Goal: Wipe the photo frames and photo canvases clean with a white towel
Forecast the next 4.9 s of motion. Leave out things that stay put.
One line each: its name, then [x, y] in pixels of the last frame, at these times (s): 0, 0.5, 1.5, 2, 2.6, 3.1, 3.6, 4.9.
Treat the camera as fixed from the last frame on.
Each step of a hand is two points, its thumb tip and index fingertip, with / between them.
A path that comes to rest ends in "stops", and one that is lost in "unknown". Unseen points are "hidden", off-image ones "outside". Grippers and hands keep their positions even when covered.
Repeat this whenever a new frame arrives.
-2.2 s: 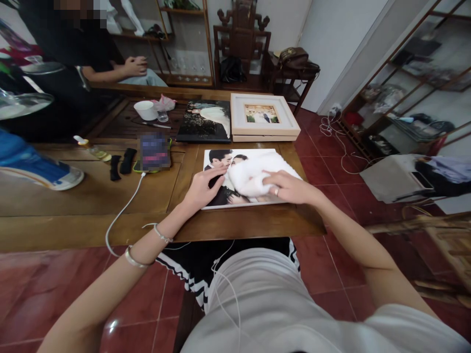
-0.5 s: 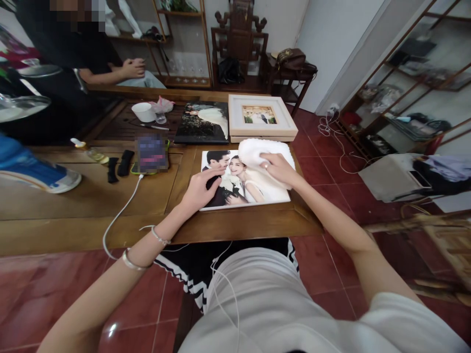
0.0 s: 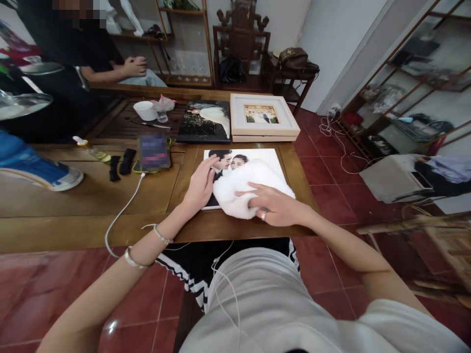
white towel: [250, 187] [274, 154] [286, 181] [268, 179] [285, 219] [323, 187] [304, 169] [287, 144]
white wedding photo canvas with yellow stand: [243, 177] [243, 177] [243, 179] [233, 183] [278, 158] [255, 173] [239, 183] [241, 181]
left hand: [215, 169]/[220, 159] [225, 178]/[230, 171] [207, 167]/[200, 157] [180, 161]/[188, 138] [232, 181]/[235, 179] [207, 168]/[213, 172] [202, 172]/[211, 171] [216, 179]/[218, 168]
right hand: [260, 211]/[250, 218] [276, 157]/[275, 159] [284, 198]/[283, 204] [255, 210]/[260, 218] [304, 174]/[305, 165] [320, 183]/[328, 175] [302, 193]/[301, 206] [284, 167]/[269, 167]

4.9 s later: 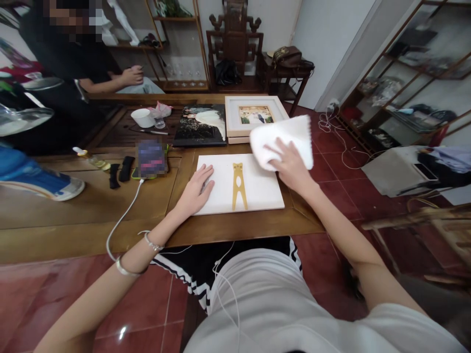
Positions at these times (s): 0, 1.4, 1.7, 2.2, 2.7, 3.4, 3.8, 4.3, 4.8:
white towel: [282, 143] [281, 200] [266, 159] [279, 195] [260, 161] [254, 152] [246, 203] [235, 166] [260, 183]
left hand: [214, 181]/[216, 170] [214, 182]/[215, 169] [214, 182]/[216, 169] [213, 181]/[216, 170] [212, 181]/[216, 170] [211, 181]/[216, 170] [210, 182]/[217, 170] [204, 173]/[211, 162] [215, 180]/[220, 175]
right hand: [281, 166]/[265, 167] [298, 225]/[271, 229] [275, 177]/[253, 174] [291, 216]/[266, 220] [261, 182]/[240, 174] [253, 169]/[235, 162] [241, 231]/[229, 232] [230, 189]/[215, 184] [259, 204]/[243, 200]

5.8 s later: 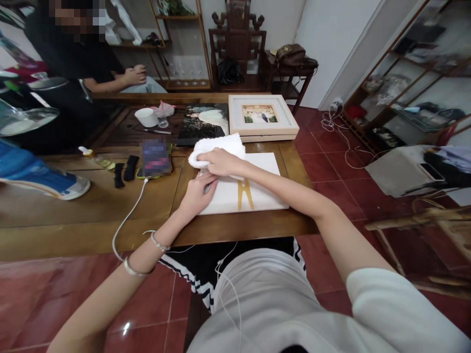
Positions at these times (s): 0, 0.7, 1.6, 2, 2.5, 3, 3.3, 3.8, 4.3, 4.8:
white towel: [217, 151] [289, 205] [289, 206] [274, 153] [290, 204] [274, 156] [276, 170] [272, 175] [256, 186] [256, 158]
right hand: [212, 166]/[201, 168] [311, 233]/[287, 237] [320, 231]/[294, 237] [274, 164]/[269, 166] [308, 225]/[285, 231] [277, 170]/[264, 170] [280, 190]/[261, 188] [284, 192]/[267, 195] [251, 212]/[233, 209] [253, 174]/[236, 170]

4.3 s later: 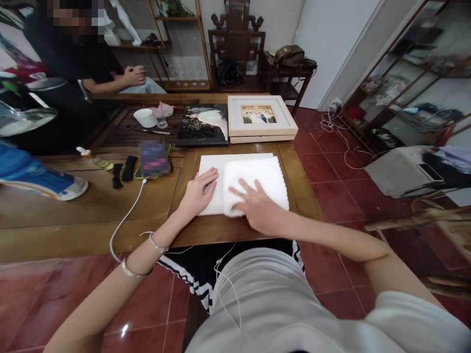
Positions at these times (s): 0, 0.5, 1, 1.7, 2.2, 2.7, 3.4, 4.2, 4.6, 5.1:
white towel: [255, 186] [254, 158] [250, 195] [244, 164] [247, 194] [235, 165] [248, 161] [271, 163] [280, 192] [273, 161]
left hand: [216, 183]/[222, 176] [217, 183]/[223, 176] [215, 183]/[224, 177] [217, 183]/[223, 175] [216, 183]/[224, 176] [206, 173]/[209, 159] [220, 183]/[225, 176] stops
right hand: [250, 212]/[232, 210] [252, 175]/[235, 171] [243, 223]/[229, 222] [238, 186]/[224, 181] [248, 218]/[231, 215] [227, 187]/[215, 183] [238, 171]/[230, 173] [260, 183]/[258, 180] [292, 215]/[273, 216] [278, 180]/[259, 178]

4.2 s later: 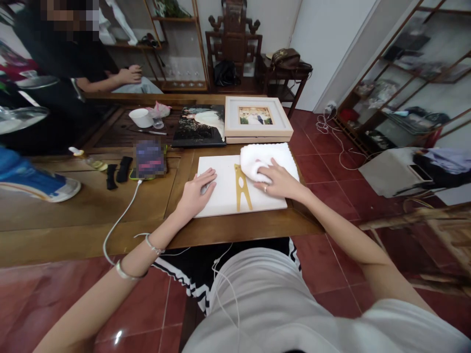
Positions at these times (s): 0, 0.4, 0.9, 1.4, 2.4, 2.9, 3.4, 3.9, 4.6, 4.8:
white towel: [268, 164] [277, 192] [270, 162] [277, 185] [268, 146] [265, 200] [252, 158] [248, 195] [250, 184] [253, 206]
right hand: [257, 183]/[255, 181] [288, 215]/[270, 215] [274, 181]/[256, 178] [292, 207]/[273, 210] [275, 168]/[255, 167] [269, 226]/[249, 228] [250, 176]/[234, 169] [256, 220]/[235, 221] [242, 204]/[228, 199] [245, 237]/[233, 234]

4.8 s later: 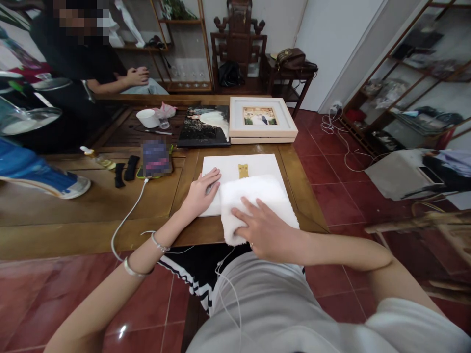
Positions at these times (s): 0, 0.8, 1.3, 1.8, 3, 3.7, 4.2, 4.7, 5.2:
white towel: [257, 207] [257, 187] [253, 158] [236, 191] [268, 155] [272, 159] [286, 192] [270, 163] [258, 201]
left hand: [220, 184]/[226, 178] [221, 183]/[225, 177] [221, 183]/[225, 177] [209, 178]/[213, 160] [221, 184]/[226, 180] stops
right hand: [248, 238]/[236, 234] [252, 210]/[239, 210] [250, 175]/[235, 170] [228, 218]/[221, 217] [264, 169]/[253, 166] [268, 179]/[256, 174] [286, 216]/[274, 220] [267, 175]/[259, 180] [257, 233]/[242, 233]

